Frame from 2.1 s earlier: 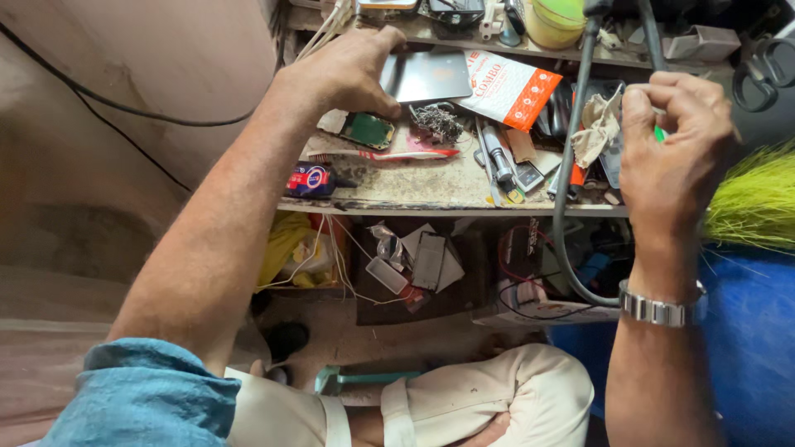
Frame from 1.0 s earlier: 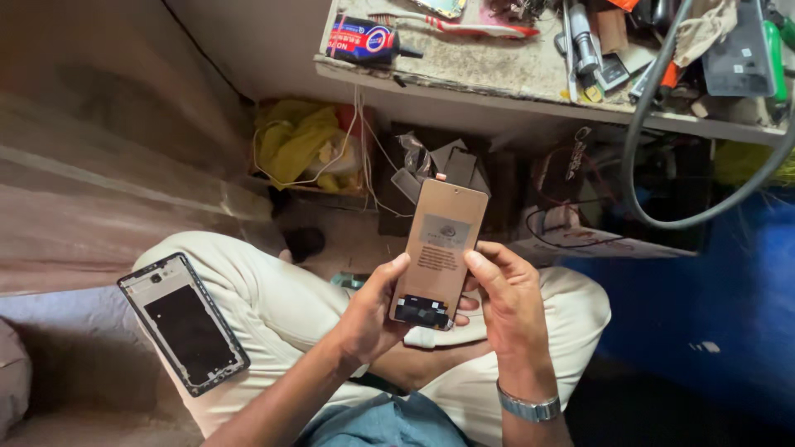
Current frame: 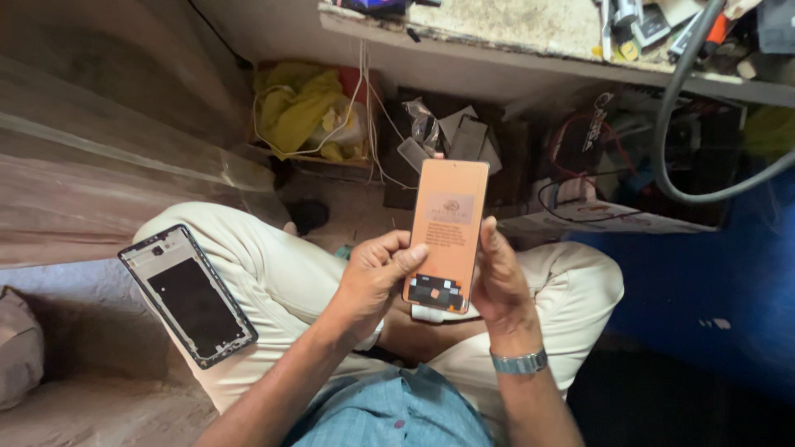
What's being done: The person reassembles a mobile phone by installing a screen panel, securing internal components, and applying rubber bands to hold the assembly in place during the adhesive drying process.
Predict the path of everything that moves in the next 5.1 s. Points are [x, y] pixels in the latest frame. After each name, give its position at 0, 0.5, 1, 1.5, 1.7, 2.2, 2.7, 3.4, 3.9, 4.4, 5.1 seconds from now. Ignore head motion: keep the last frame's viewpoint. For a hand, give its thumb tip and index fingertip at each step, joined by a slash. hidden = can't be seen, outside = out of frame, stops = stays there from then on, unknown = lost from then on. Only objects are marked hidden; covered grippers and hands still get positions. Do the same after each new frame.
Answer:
Moxie phone screen panel: [446, 236] [450, 247] [445, 249] [440, 273] [438, 276] [438, 280] [432, 275] [432, 255] [485, 252] [458, 224] [455, 230]
blue open phone body: [188, 296] [188, 296] [188, 296] [188, 296] [188, 296] [188, 296] [188, 296] [188, 296] [188, 296] [200, 300] [210, 301]
left hand: [420, 249]/[432, 249] [426, 265]/[437, 263] [428, 270]/[435, 267] [425, 291]/[429, 292] [423, 293]/[427, 292] [423, 294]/[427, 296] [418, 286]/[426, 286] [400, 263]/[418, 269] [318, 298]/[306, 278] [203, 311]/[126, 301] [211, 328]/[197, 315]
right hand: [491, 220]/[445, 210] [501, 227]/[414, 215] [487, 221]/[407, 218] [461, 215]/[457, 220] [471, 210]/[461, 232] [460, 218]/[453, 230] [468, 210]/[458, 200] [483, 236]/[419, 228] [507, 214]/[489, 222] [464, 233]/[457, 213] [462, 240]/[454, 220]

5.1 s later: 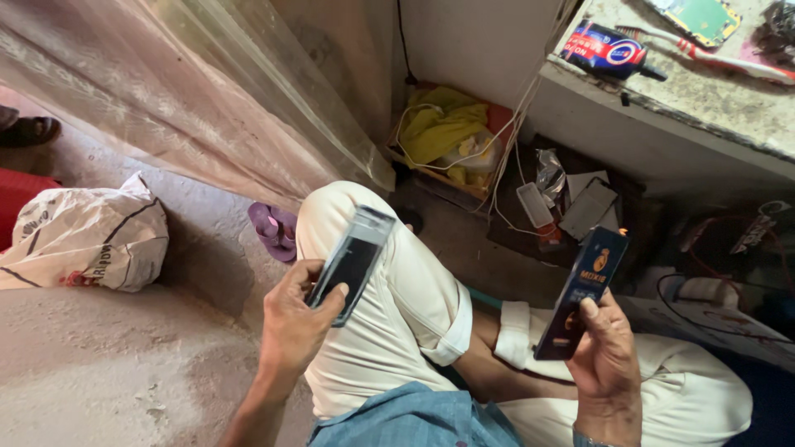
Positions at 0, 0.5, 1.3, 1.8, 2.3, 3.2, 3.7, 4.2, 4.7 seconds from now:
Moxie phone screen panel: [581, 293] [546, 329] [556, 350] [556, 345] [567, 334] [550, 288] [541, 284] [534, 281] [525, 278]
blue open phone body: [350, 266] [424, 302] [473, 301] [475, 308] [497, 302] [501, 264] [504, 264] [501, 270] [499, 270]
left hand: [344, 289]/[336, 273] [412, 291]/[409, 226] [474, 270]/[477, 234] [466, 222]/[482, 237] [458, 235]/[527, 255] [477, 205]/[529, 230] [480, 202]/[532, 220] [477, 206]/[528, 222] [479, 212]/[532, 231]
right hand: [587, 305]/[581, 284] [564, 331]/[525, 310] [573, 345]/[513, 305] [574, 337]/[530, 308] [585, 339]/[530, 294] [547, 312]/[541, 281] [540, 308]/[531, 283] [538, 303]/[539, 276] [529, 301]/[530, 273]

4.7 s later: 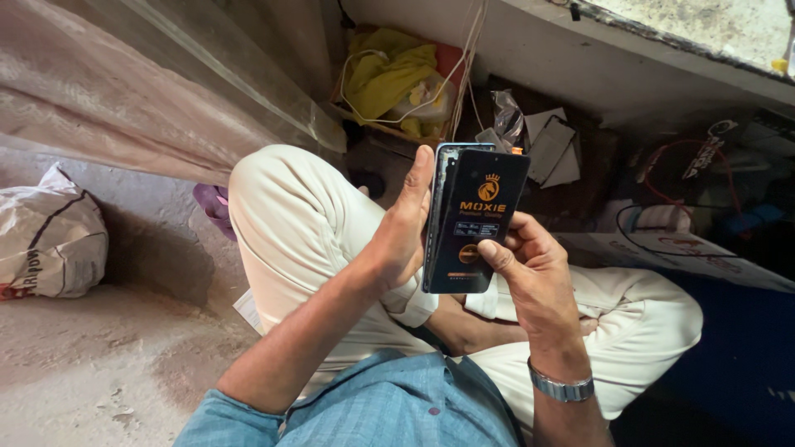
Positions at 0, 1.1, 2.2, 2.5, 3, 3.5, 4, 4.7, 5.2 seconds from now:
Moxie phone screen panel: [478, 222] [468, 225] [466, 230] [467, 229] [465, 227] [463, 231] [462, 251] [463, 262] [467, 282]
blue open phone body: [450, 217] [461, 217] [460, 223] [460, 221] [460, 221] [464, 227] [462, 248] [463, 260] [468, 278]
left hand: [419, 155]/[482, 171] [413, 162]/[481, 167] [416, 179]/[466, 158] [452, 201]/[463, 150] [468, 203]/[464, 150] [468, 203]/[480, 153] [456, 205]/[463, 203] [451, 215]/[463, 209] [465, 244]/[472, 248]
right hand: [484, 246]/[484, 217] [477, 247]/[478, 216] [474, 252]/[477, 220] [475, 254]/[477, 225] [468, 252]/[481, 216] [489, 246]/[497, 217] [489, 259]/[479, 238] [490, 275]/[480, 251] [509, 259]/[503, 238]

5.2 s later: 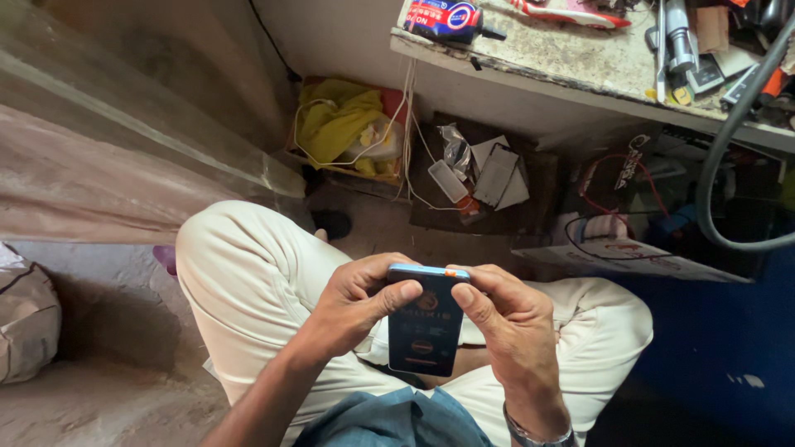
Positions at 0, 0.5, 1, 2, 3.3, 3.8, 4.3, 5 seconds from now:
Moxie phone screen panel: [425, 322] [425, 323] [423, 320] [420, 282] [396, 281] [392, 292] [406, 301] [434, 295]
blue open phone body: [425, 318] [425, 321] [423, 317] [420, 282] [397, 281] [395, 292] [407, 300] [433, 295]
left hand: [416, 287]/[425, 288] [421, 297]/[430, 293] [419, 290]/[424, 289] [405, 229]/[410, 239] [366, 232]/[378, 227] [357, 244]/[372, 236] [384, 256]/[397, 238] [412, 302]/[411, 297]
right hand: [461, 294]/[453, 273] [464, 297]/[457, 274] [462, 286]/[453, 262] [447, 301]/[432, 301] [420, 333]/[415, 302] [421, 330]/[418, 310] [440, 312]/[428, 295] [467, 295]/[447, 289]

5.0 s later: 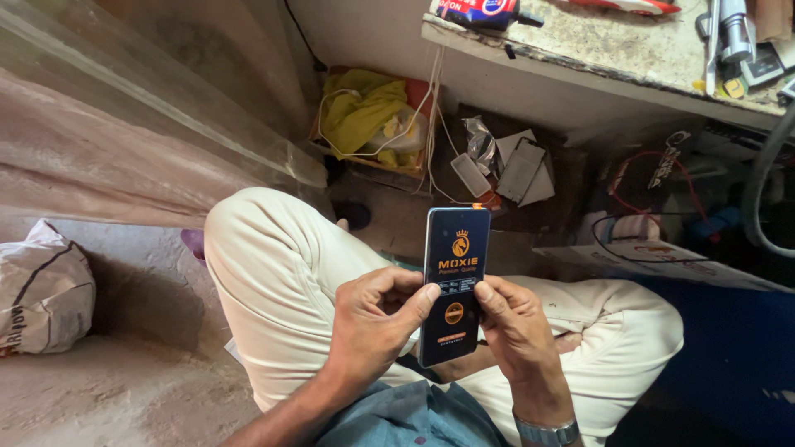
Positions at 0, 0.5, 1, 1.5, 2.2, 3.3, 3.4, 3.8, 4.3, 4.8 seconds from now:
Moxie phone screen panel: [453, 286] [443, 264] hidden hidden hidden hidden hidden hidden hidden hidden
blue open phone body: [452, 286] [442, 263] [401, 248] [395, 256] [400, 262] [395, 262] [396, 264] [404, 269] [421, 289] [433, 295]
left hand: [432, 291]/[431, 286] [459, 282]/[424, 219] [407, 255]/[428, 194] [407, 278]/[428, 200] [411, 286]/[435, 205] [405, 288]/[426, 205] [405, 289]/[426, 206] [412, 294]/[437, 213] [423, 304]/[448, 241] [435, 308]/[451, 275]
right hand: [486, 288]/[466, 282] [439, 299]/[458, 290] [484, 301]/[468, 290] [460, 311]/[447, 299] [457, 313]/[450, 297] [455, 312]/[448, 297] [454, 312]/[448, 298] [457, 316]/[451, 308] [478, 284]/[477, 252] [460, 266]/[459, 242]

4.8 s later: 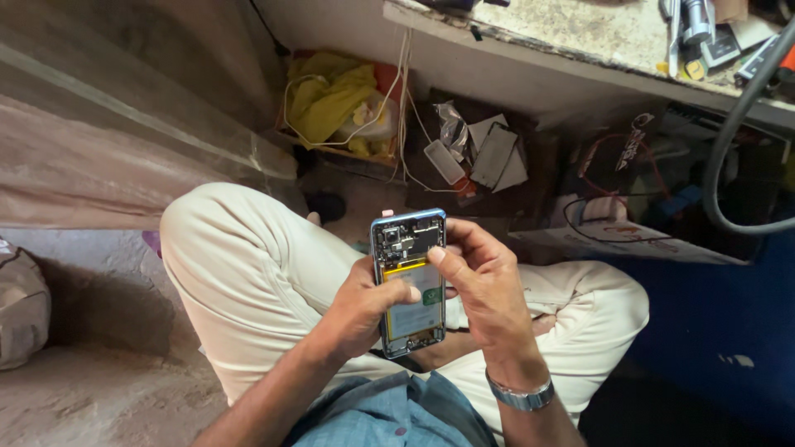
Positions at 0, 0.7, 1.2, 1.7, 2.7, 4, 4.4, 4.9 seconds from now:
blue open phone body: [410, 283] [421, 266] [412, 224] [411, 224] [412, 220] [410, 214] [334, 186] [308, 192]
white and orange Moxie packet: hidden outside outside outside outside [577, 165] [510, 250] [465, 176]
left hand: [413, 297]/[429, 262] [420, 265]/[455, 231] [410, 221]/[440, 193] [413, 221]/[437, 196] [419, 212]/[435, 188] [416, 210]/[429, 199] [340, 184]/[350, 156] [318, 189]/[323, 154]
right hand: [436, 252]/[434, 227] [471, 228]/[469, 196] [759, 5]/outside outside outside [676, 156]/[658, 159] [536, 291]/[524, 284] [481, 212]/[478, 209]

